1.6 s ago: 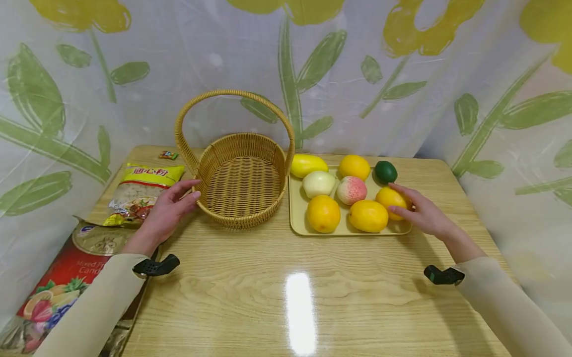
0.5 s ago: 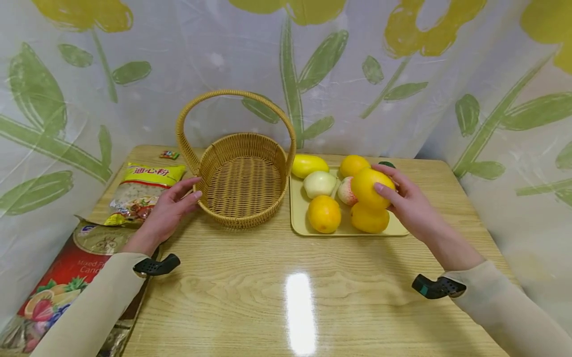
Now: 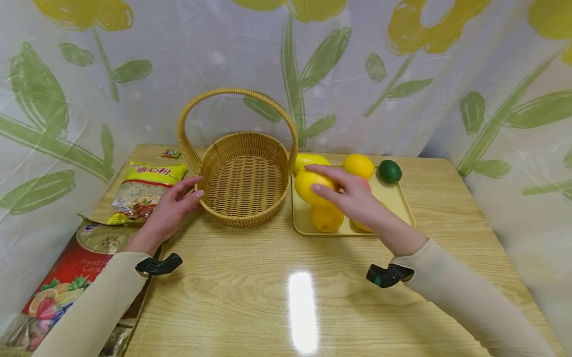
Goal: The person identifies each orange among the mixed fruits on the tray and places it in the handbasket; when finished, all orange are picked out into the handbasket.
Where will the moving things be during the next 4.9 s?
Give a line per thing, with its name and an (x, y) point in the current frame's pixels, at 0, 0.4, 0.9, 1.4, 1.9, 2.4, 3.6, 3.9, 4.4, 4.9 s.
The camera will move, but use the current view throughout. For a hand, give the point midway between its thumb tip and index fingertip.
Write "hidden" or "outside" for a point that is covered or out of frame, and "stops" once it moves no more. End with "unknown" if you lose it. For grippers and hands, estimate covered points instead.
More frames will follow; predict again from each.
yellow-orange oval orange: (316, 186) (265, 167) (256, 165) (252, 161) (250, 161) (256, 161) stops
yellow-orange oval orange: (365, 225) (365, 225) (365, 225) (365, 225) (365, 225) (365, 225) (365, 225) (373, 216) (386, 213) (386, 214)
right hand: (302, 177) (249, 157) (243, 151) (242, 150) (240, 149) (231, 160) (366, 200) (362, 207) (369, 208) (370, 207)

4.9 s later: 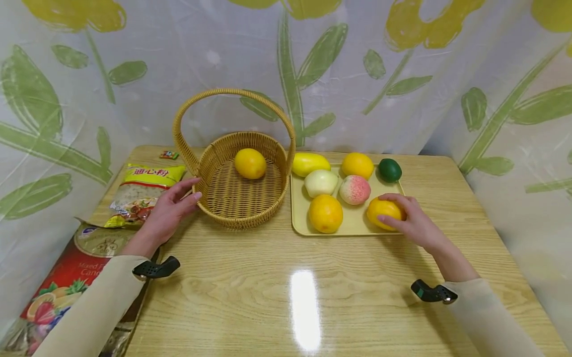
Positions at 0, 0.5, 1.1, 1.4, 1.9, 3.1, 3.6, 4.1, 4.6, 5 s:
yellow-orange oval orange: (384, 214) (386, 214) (381, 211) (364, 205) (291, 185) (228, 173) (225, 175) (223, 176) (222, 179) (221, 182)
right hand: (370, 207) (368, 206) (367, 199) (351, 190) (280, 170) (213, 165) (210, 165) (212, 168) (211, 168) (240, 181)

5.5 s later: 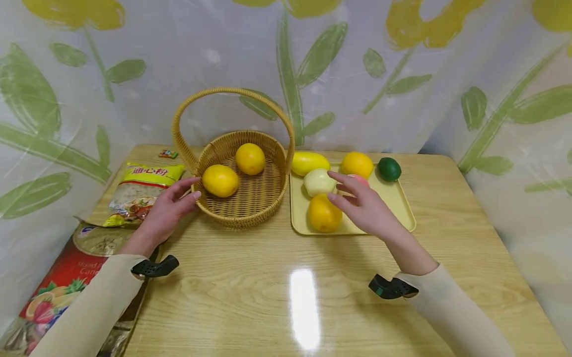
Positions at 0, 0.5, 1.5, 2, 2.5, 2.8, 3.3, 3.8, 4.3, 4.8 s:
yellow-orange oval orange: (324, 213) (326, 213) (335, 215) (334, 217) (333, 216) (333, 216) (326, 213) (302, 194) (262, 166) (256, 175)
right hand: (320, 185) (328, 203) (321, 208) (317, 209) (317, 209) (317, 209) (310, 205) (285, 184) (244, 152) (236, 169)

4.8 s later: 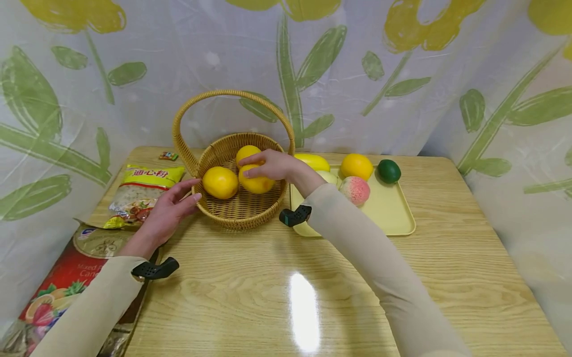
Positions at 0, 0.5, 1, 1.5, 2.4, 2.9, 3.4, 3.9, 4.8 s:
right hand: (236, 170) (239, 172) (239, 171) (240, 174) (245, 193) (309, 181) (364, 152) (354, 151) (347, 159)

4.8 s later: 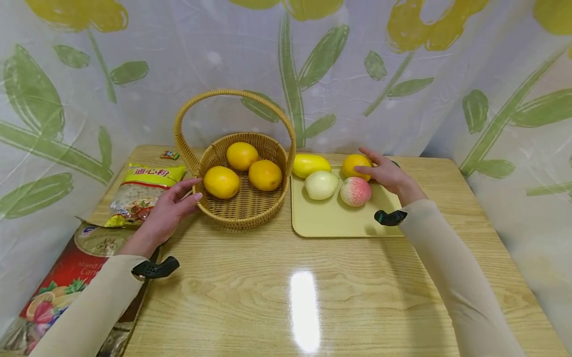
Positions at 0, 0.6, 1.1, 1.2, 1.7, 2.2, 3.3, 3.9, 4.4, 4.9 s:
yellow-orange oval orange: (357, 168) (356, 167) (355, 167) (355, 167) (355, 167) (360, 160) (334, 184) (296, 186) (263, 184) (250, 195)
right hand: (349, 159) (345, 161) (344, 162) (344, 163) (344, 160) (345, 152) (319, 173) (278, 178) (245, 180) (229, 191)

